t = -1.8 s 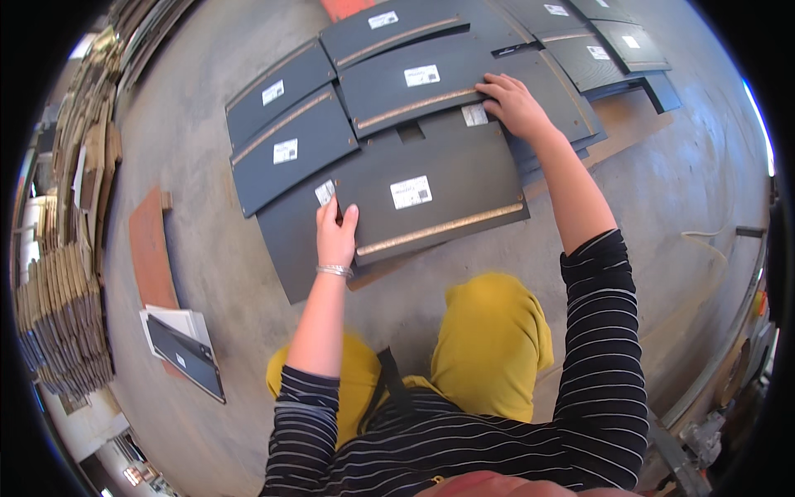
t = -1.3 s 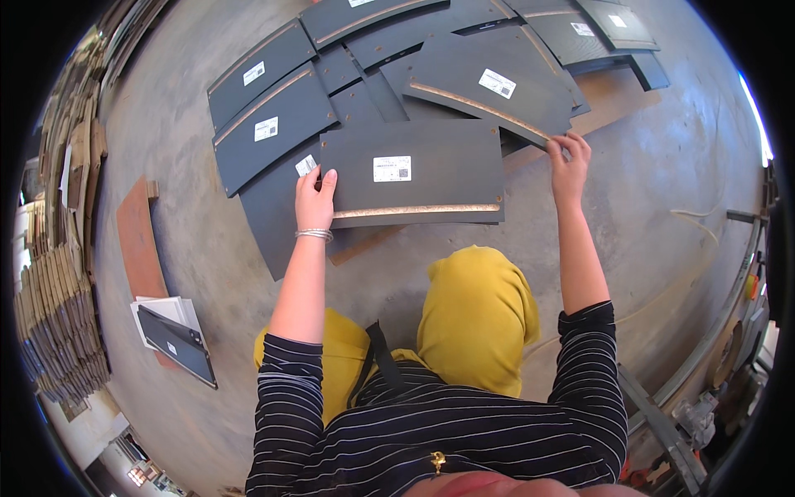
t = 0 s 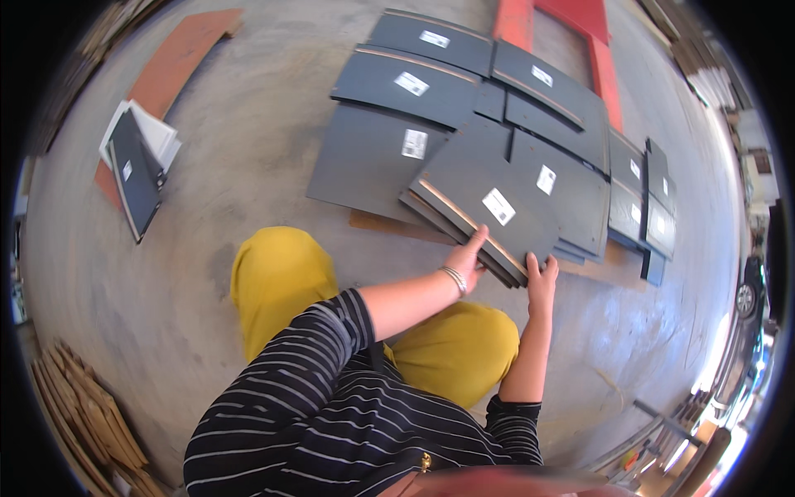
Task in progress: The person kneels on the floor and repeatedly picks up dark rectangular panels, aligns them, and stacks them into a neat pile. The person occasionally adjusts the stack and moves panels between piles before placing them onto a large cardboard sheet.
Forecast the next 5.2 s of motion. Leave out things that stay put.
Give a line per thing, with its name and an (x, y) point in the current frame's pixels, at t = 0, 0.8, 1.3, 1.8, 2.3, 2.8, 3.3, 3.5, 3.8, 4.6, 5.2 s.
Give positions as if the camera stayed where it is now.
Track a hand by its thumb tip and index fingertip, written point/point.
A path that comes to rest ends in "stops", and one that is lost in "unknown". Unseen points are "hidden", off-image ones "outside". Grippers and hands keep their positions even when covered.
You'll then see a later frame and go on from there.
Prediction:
dark grooved panel with white label: (489, 203) (292, 157) (148, 214) (130, 175) (140, 160) (120, 156) stops
dark grooved panel with white label: (407, 86) (407, 86) (407, 86) (407, 86) (407, 86) (407, 86) (415, 89) (403, 88) (346, 91) (198, 113) (238, 95)
wide dark panel with white label: (373, 159) (373, 159) (373, 159) (373, 159) (373, 159) (373, 159) (373, 159) (373, 159) (373, 159) (410, 151) (418, 175)
left hand: (485, 229)/(486, 236) (279, 199)/(292, 190) (131, 235)/(144, 221) (108, 192)/(118, 189) (124, 177)/(120, 186) (191, 111)/(180, 92) (371, 72)/(357, 79) (351, 72)/(338, 80) (274, 101)/(280, 104) (217, 180)/(221, 172) (228, 172)/(235, 161)
right hand: (536, 256)/(544, 255) (363, 232)/(373, 206) (334, 150)/(342, 127) (350, 151)/(351, 135) (350, 156)/(351, 141) (338, 156)/(341, 141) (386, 201)/(404, 168) (382, 208)/(398, 172) (384, 206)/(397, 173) (398, 200)/(394, 209) (413, 228)/(425, 223)

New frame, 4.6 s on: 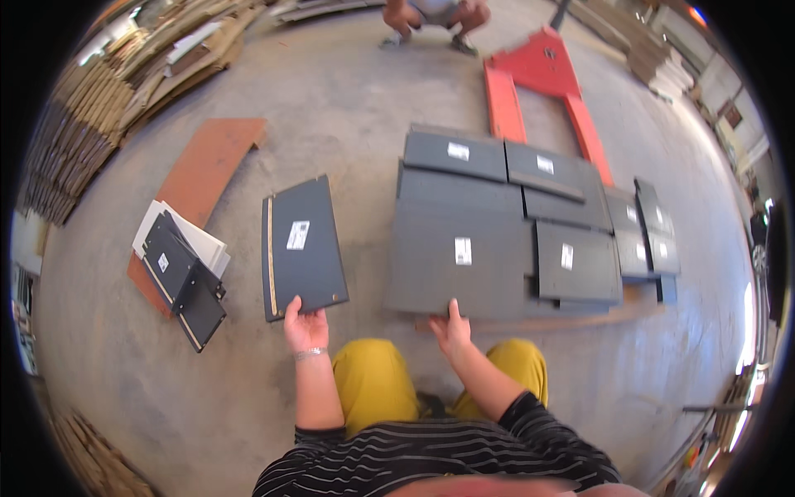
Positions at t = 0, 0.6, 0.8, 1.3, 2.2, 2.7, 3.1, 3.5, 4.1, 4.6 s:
dark grooved panel with white label: (302, 246) (353, 237) (366, 233) (422, 285) (176, 345) (141, 299) (145, 275) (158, 261) (169, 265) (169, 265)
wide dark panel with white label: (460, 258) (474, 281) (485, 284) (488, 249) (186, 329) (160, 315) (158, 305) (174, 230) hidden hidden
squarish dark grooved panel with label: (576, 261) (576, 261) (576, 261) (576, 261) (576, 261) (576, 261) (576, 261) (576, 261) (568, 267) (564, 279)
long dark grooved panel with label: hidden (424, 244) (424, 244) (424, 244) (424, 244) (424, 244) (424, 244) (424, 244) (416, 259) (407, 258)
left hand: (295, 298)/(296, 291) (308, 291)/(311, 281) (324, 294)/(330, 284) (374, 328)/(378, 312) (240, 344)/(242, 331) (177, 291)/(179, 299) (179, 278)/(193, 303) (172, 284)/(185, 301) (388, 247)/(375, 252) (376, 256)/(366, 269)
right hand: (452, 300)/(447, 307) (474, 322)/(479, 315) (493, 331)/(500, 315) (474, 303)/(474, 288) (394, 285)/(388, 278) (480, 298)/(473, 295) (504, 303)/(497, 301) (562, 317)/(561, 315) (570, 288)/(584, 313) (559, 304)/(574, 320)

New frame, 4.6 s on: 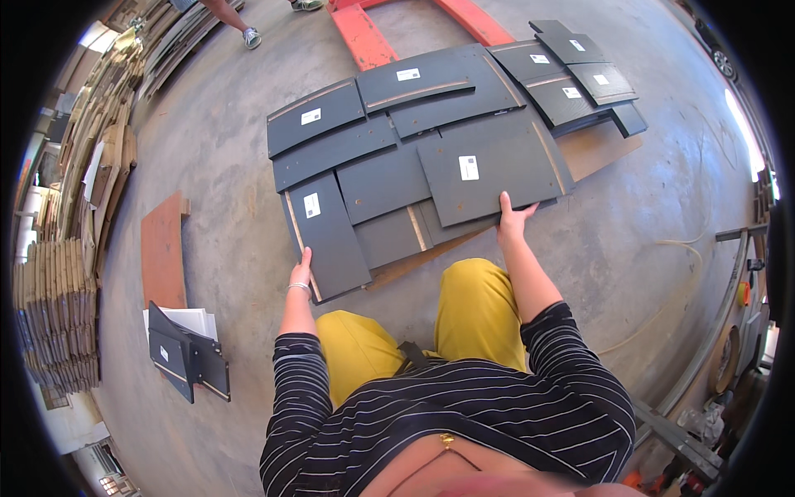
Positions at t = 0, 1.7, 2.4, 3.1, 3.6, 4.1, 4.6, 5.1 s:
squarish dark grooved panel with label: (491, 166) (503, 181) stops
dark grooved panel with white label: (411, 78) (411, 78) (411, 78) (411, 78) (411, 78) (411, 78) (407, 78) (417, 105)
yellow air blow gun with hose: hidden (534, 444) (607, 214) (560, 171) (574, 140) (510, 96) (594, 195) (538, 71)
left hand: (306, 247)/(313, 259) (474, 204)/(480, 176) (631, 259)/(642, 261) (581, 276)/(588, 268) (415, 208)/(398, 185) (408, 211)/(393, 190) (444, 102)/(428, 78) (450, 149)/(441, 127)
right hand: (501, 194)/(533, 200) (526, 367)/(526, 370) (736, 348)/(742, 319) (566, 208)/(570, 182) (588, 154)/(596, 166) (533, 111)/(538, 124) (619, 219)/(615, 211) (548, 82)/(561, 97)

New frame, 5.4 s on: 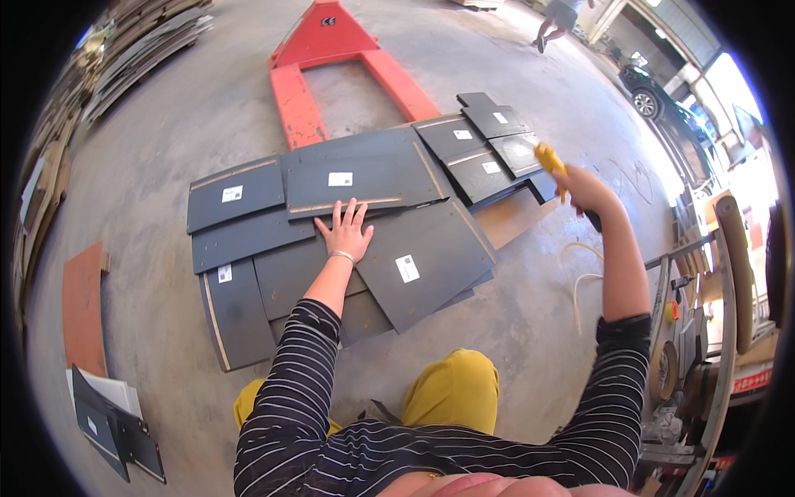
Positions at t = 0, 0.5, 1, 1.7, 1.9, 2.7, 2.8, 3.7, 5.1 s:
squarish dark grooved panel with label: (426, 262) (426, 262) (426, 262) (419, 263) (413, 275) (416, 307) (428, 317) (406, 284) (433, 285)
dark grooved panel with white label: (235, 194) (235, 194) (235, 194) (235, 194) (235, 194) (235, 194) (235, 194) (235, 194) (216, 249)
long narrow plain dark panel: (248, 236) (248, 236) (248, 236) (248, 236) (248, 236) (248, 236) (248, 236) (248, 236) (235, 297)
yellow air blow gun with hose: (550, 162) (521, 319) (518, 337) (513, 371) stops
long dark grooved panel with label: (236, 314) (236, 314) (236, 314) (237, 323) (228, 319) (220, 315) (221, 314) (226, 308) (246, 343)
left hand: (369, 229)/(363, 206) (369, 242)/(359, 214) (205, 316)/(188, 321) (206, 329)/(212, 335) (195, 329)/(201, 339) (202, 332)/(203, 346) (200, 330)/(204, 341) (201, 313)/(205, 319) (230, 326)/(214, 310)
right hand: (553, 173)/(560, 191) (537, 338)/(535, 340) (526, 358)/(533, 332) (476, 247)/(476, 249) (469, 271)/(471, 272) (483, 305)/(481, 304) (493, 309)/(488, 310) (471, 266)/(466, 263) (495, 256)/(497, 262)

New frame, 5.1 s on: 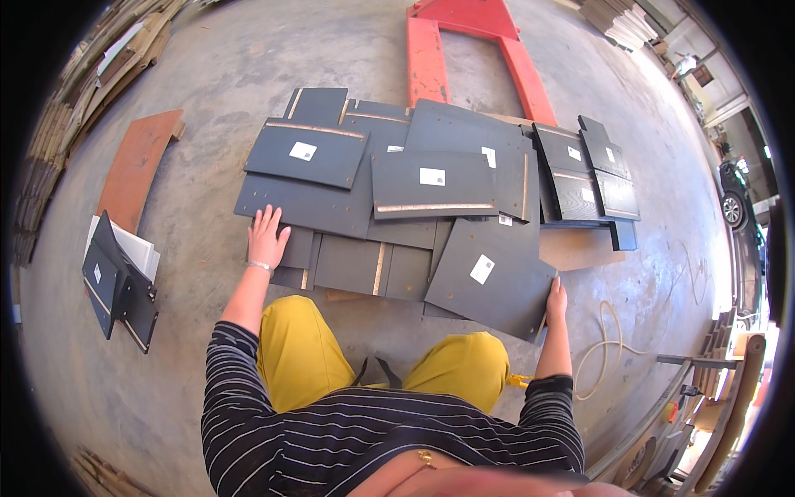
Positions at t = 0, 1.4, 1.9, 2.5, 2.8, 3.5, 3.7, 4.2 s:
squarish dark grooved panel with label: (494, 276) (472, 176) (484, 270) (446, 223) (202, 267) (100, 294) (96, 284) (91, 276)
left hand: (286, 230)/(277, 209) (423, 181)/(397, 166) (439, 290)/(411, 266) (380, 242)/(366, 234) (175, 326)/(181, 294) (115, 319)/(121, 317) (109, 304)/(122, 306) (101, 297)/(114, 301)
right hand: (556, 277)/(554, 284) (517, 208)/(533, 208) (544, 287)/(545, 285) (560, 248)/(553, 243) (314, 197)/(326, 186) (187, 270)/(195, 267) (228, 271)/(233, 271) (178, 278)/(187, 285)

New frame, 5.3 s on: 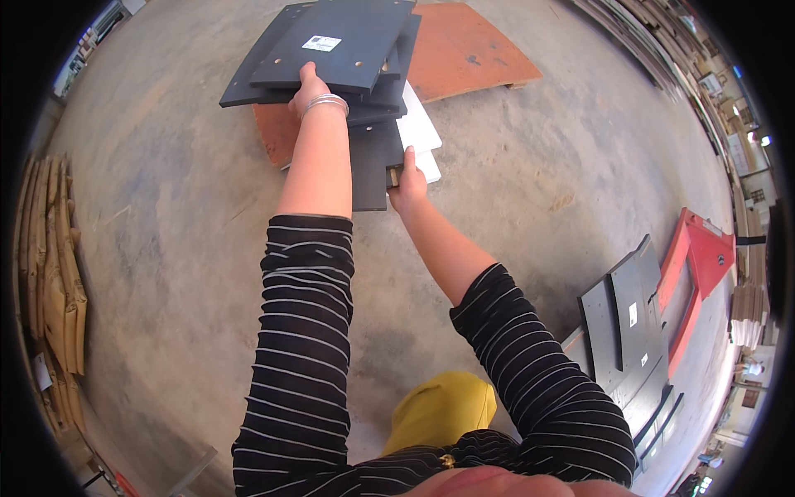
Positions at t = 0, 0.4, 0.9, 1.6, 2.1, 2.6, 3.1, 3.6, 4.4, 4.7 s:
long narrow plain dark panel: (602, 333) (602, 333) (602, 333) (596, 353) (590, 354) (590, 354) (590, 345) (590, 361) (585, 356) (591, 361)
large long dark panel with label: (631, 420) (631, 420) (631, 420) (618, 404) (609, 417) (607, 420) (607, 418) (622, 427) stops
left hand: (311, 66)/(307, 94) (306, 64)/(308, 90) (514, 189)/(496, 172) (562, 297)/(541, 276) (555, 298)/(530, 296) (559, 296)/(534, 284) (565, 283)/(540, 270) (561, 303)/(534, 293) stops
right hand: (415, 147)/(398, 155) (497, 313)/(486, 308) (612, 438)/(607, 434) (604, 445)/(600, 442) (586, 458)/(581, 453) (585, 459)/(576, 457) (589, 455)/(582, 452) (611, 426)/(615, 417) (601, 378)/(608, 378) (579, 366)/(566, 357)

